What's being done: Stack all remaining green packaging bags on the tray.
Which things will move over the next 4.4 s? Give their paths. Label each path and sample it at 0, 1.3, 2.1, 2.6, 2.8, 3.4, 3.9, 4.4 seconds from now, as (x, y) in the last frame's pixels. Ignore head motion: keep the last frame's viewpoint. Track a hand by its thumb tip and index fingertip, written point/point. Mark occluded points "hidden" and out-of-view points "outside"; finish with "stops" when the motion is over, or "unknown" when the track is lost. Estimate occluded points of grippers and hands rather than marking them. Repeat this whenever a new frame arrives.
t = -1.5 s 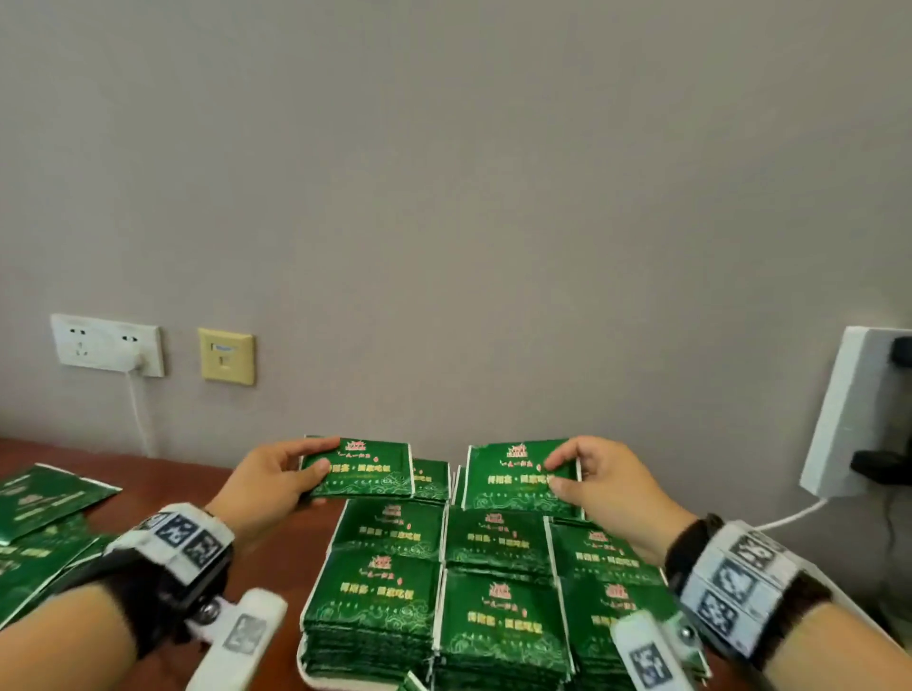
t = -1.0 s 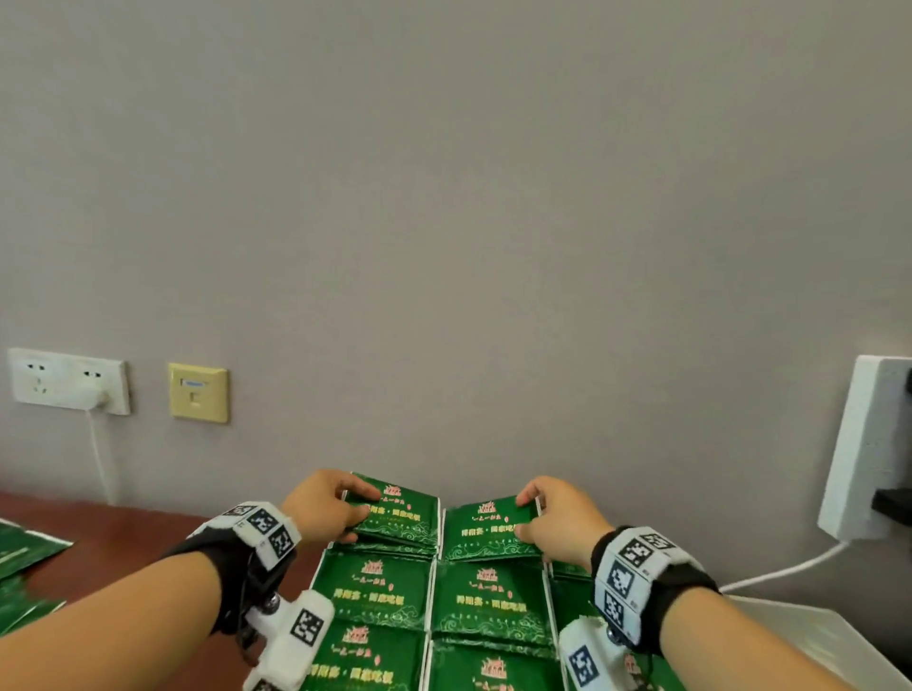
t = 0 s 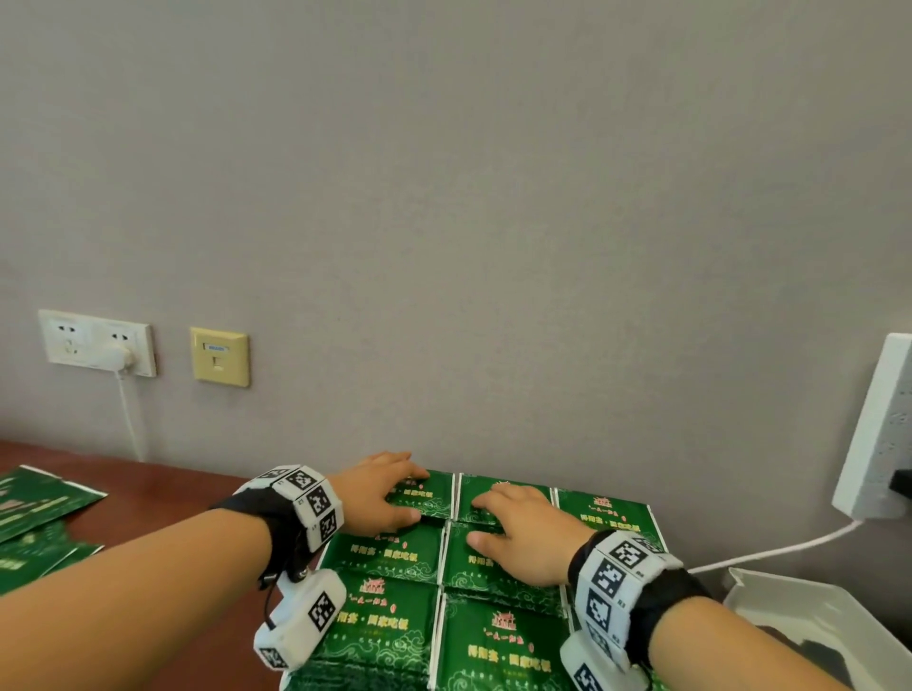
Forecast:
green packaging bag: (422, 493) (403, 487) stops
green packaging bag: hidden outside outside outside outside (375, 525) (385, 538) (394, 547)
green packaging bag: hidden outside outside outside outside (630, 568) (614, 572) (612, 576)
left hand: (419, 514)/(430, 469) outside outside outside outside (345, 522)/(370, 510) (370, 543)/(368, 528) (417, 575)/(390, 521)
right hand: (470, 535)/(474, 496) outside outside outside outside (666, 564)/(674, 552) (615, 573)/(649, 570) (595, 615)/(618, 558)

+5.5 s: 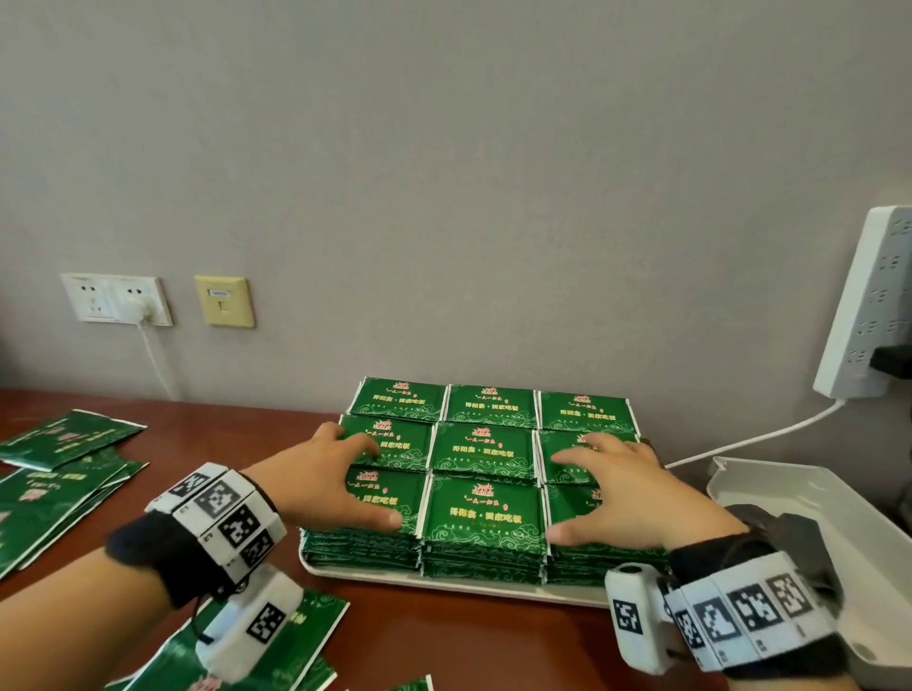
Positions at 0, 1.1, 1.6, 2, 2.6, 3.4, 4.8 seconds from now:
green packaging bag: (264, 641) (264, 641) (292, 654) (338, 631) (314, 600) (384, 430) (390, 442)
green packaging bag: outside outside outside outside (467, 656) (598, 430) (584, 452)
left hand: (403, 525)/(381, 450) (274, 658)/(266, 567) outside/(239, 595) (217, 669)/(263, 580) (251, 591)/(247, 590) (357, 424)/(362, 403) (397, 467)/(382, 423)
right hand: (546, 540)/(549, 451) outside outside outside (502, 635)/(523, 607) (615, 444)/(626, 421) (601, 485)/(595, 439)

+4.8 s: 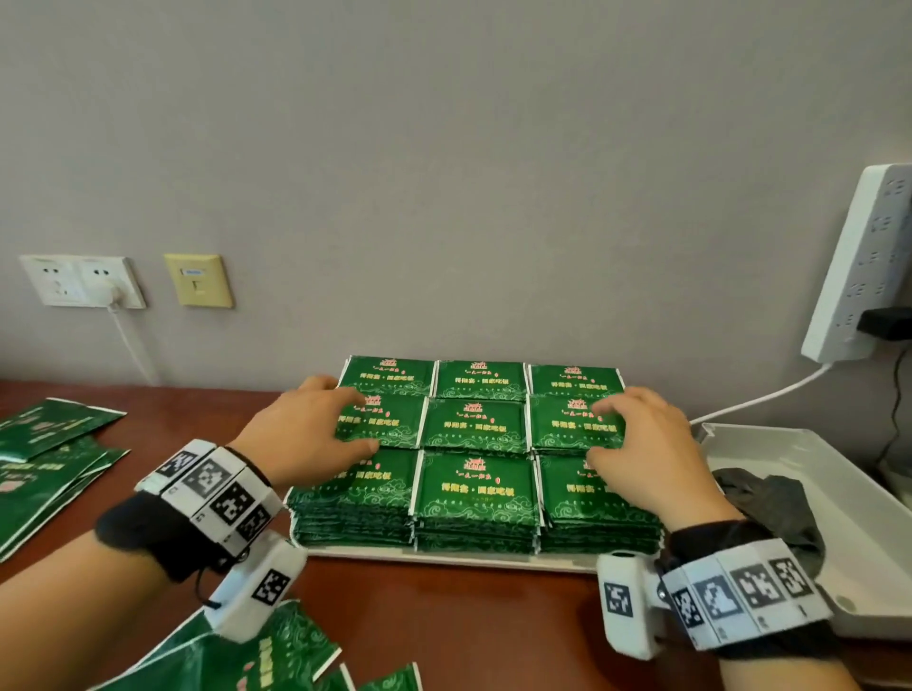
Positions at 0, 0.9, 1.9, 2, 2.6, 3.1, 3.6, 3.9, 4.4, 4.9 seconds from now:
green packaging bag: (256, 658) outside (267, 658) (270, 658) (280, 626) (292, 654) (338, 471) (357, 483) (362, 475) (366, 476)
green packaging bag: hidden outside outside (436, 690) (454, 631) outside (486, 471) (477, 477) (460, 482) (461, 481)
left hand: (386, 445)/(369, 402) outside/(183, 682) (197, 686)/(253, 582) (207, 662)/(241, 590) (241, 588)/(246, 574) (251, 646)/(278, 628) (303, 468)/(313, 454) (329, 473)/(338, 461) (362, 488)/(328, 436) (379, 509)/(358, 446)
right hand: (592, 456)/(587, 410) outside (468, 628)/(474, 596) (474, 630)/(458, 571) (503, 639)/(515, 591) (476, 656)/(476, 632) (513, 472)/(521, 428) (503, 471)/(499, 448) (447, 514)/(453, 464) (450, 514)/(452, 469)

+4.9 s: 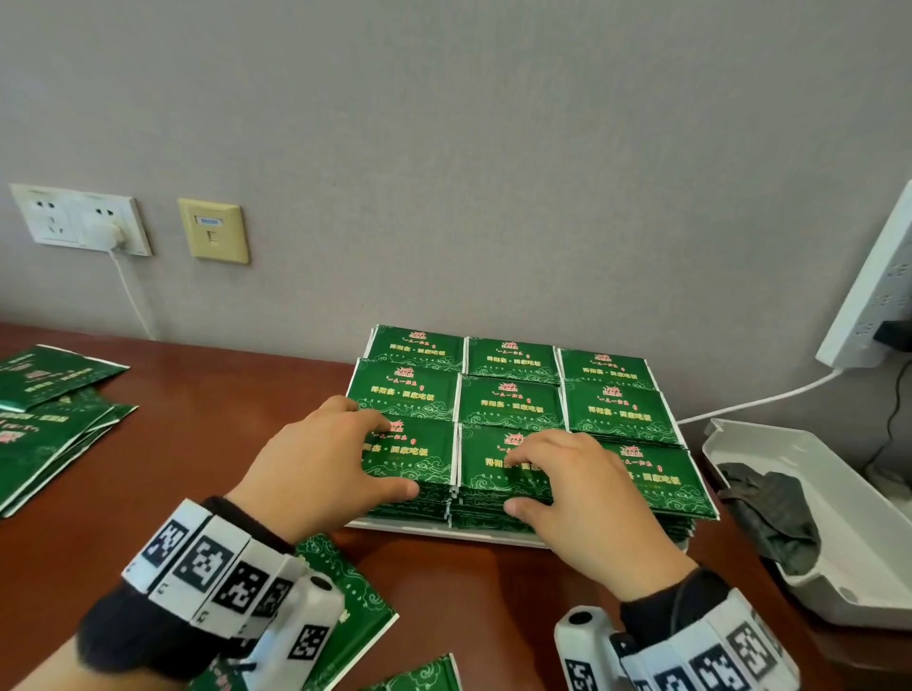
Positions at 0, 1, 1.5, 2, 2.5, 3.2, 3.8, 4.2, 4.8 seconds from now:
green packaging bag: (325, 620) (325, 620) outside outside outside (323, 644) (521, 412) (595, 363) (623, 353)
green packaging bag: outside outside outside outside (505, 642) (497, 631) (640, 446) (630, 474) (624, 470)
left hand: (428, 484)/(397, 419) (411, 490)/(392, 420) (253, 661)/(229, 570) (246, 661)/(259, 580) (251, 624)/(308, 551) (313, 594)/(333, 552) (477, 462)/(469, 382) (549, 372)/(551, 336) (581, 351)/(587, 335)
right hand: (498, 492)/(497, 448) (491, 495)/(496, 449) outside outside (569, 654)/(558, 593) (515, 665)/(533, 631) (670, 458)/(676, 445) (665, 481)/(685, 467) (646, 510)/(678, 460)

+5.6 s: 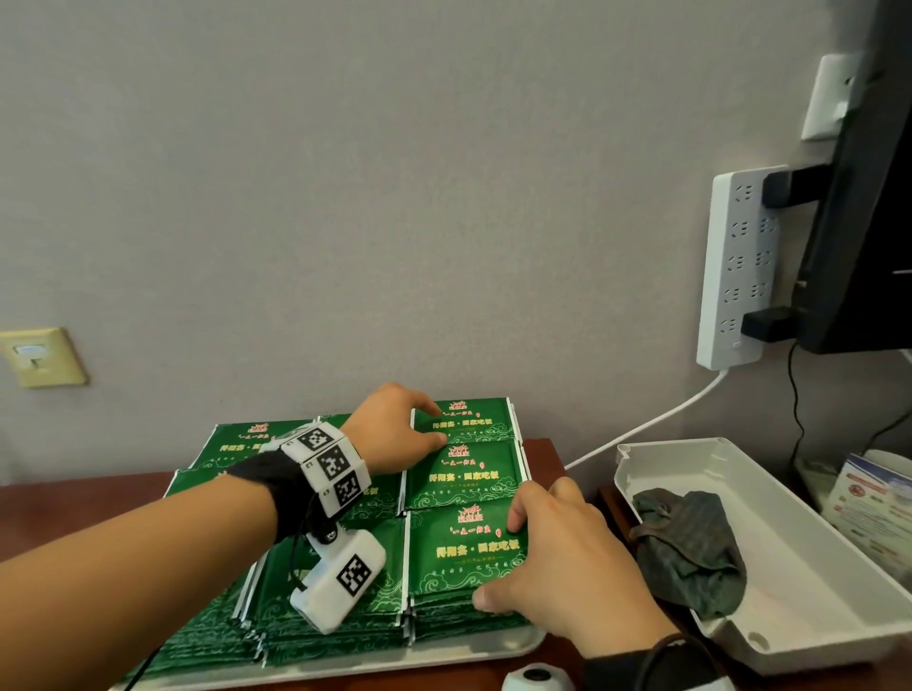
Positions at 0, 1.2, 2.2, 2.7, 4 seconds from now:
left hand: (448, 434)/(443, 413) outside outside outside outside
right hand: (463, 601)/(506, 529) outside outside outside outside

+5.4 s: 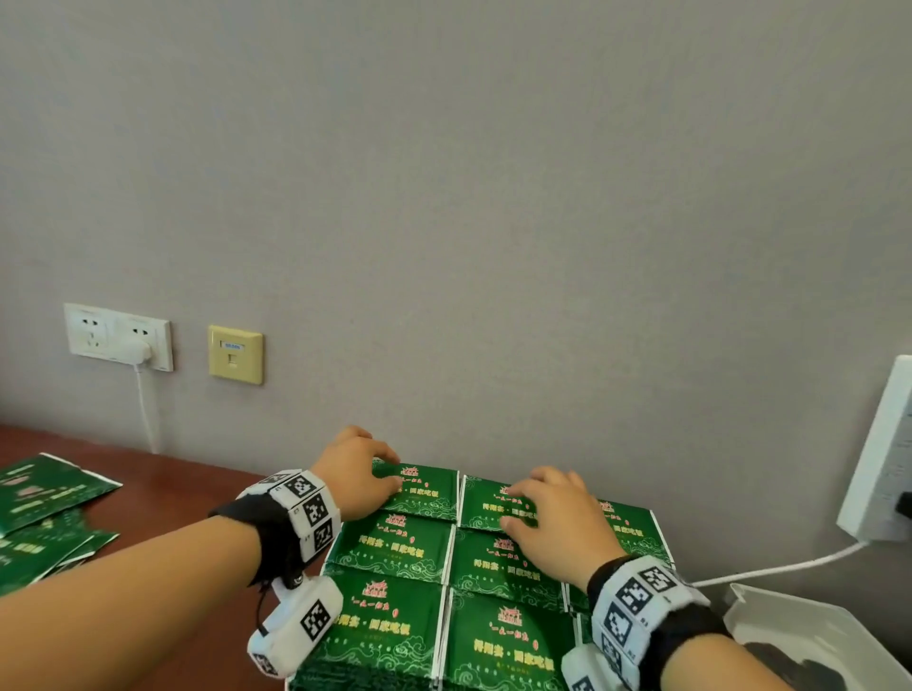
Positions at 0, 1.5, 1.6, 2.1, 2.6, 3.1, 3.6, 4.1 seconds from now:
pile of green packaging bags: (43, 553) (43, 553) (43, 553) (43, 553) outside outside outside outside
green packaging bag: (46, 489) (46, 489) (46, 489) (46, 489) (46, 489) (20, 489) (8, 524) outside
left hand: (404, 480)/(398, 460) (407, 613)/(413, 572) outside/(417, 681) outside outside outside outside outside
right hand: (499, 511)/(505, 480) (468, 666)/(459, 617) outside outside outside/(24, 597) outside/(33, 465) outside outside

